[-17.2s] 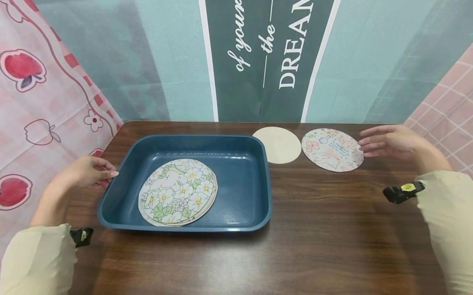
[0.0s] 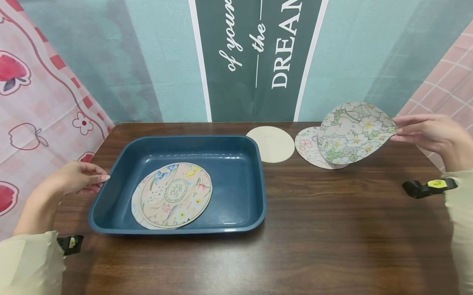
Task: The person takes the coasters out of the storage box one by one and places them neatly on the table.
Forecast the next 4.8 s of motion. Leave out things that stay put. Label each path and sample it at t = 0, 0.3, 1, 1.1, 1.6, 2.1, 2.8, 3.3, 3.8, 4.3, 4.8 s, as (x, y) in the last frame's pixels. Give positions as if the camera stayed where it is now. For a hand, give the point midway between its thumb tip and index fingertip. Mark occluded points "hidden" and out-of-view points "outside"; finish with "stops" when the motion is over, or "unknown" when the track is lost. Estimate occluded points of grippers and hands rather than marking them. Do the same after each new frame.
green and white floral coaster: (356, 133) (366, 131) (394, 125) (395, 125) (393, 128) (392, 134) (387, 144) (388, 149) (389, 153) stops

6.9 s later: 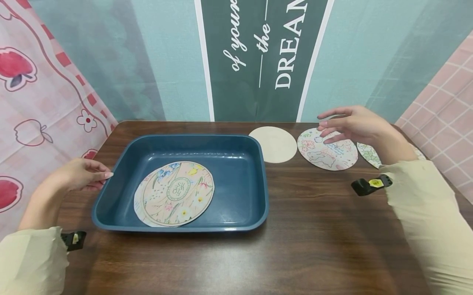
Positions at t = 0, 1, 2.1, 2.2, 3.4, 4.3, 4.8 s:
right hand: (326, 120) (297, 114) (264, 122) (260, 123) (220, 138) (203, 158) (204, 167)

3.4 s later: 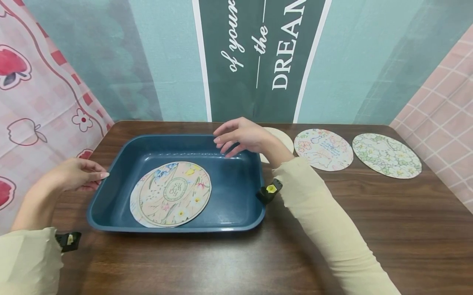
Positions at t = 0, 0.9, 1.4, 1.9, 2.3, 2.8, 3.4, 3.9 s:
right hand: (218, 139) (200, 159) (201, 167) (205, 170) (204, 169) (205, 165) (200, 170) (199, 171)

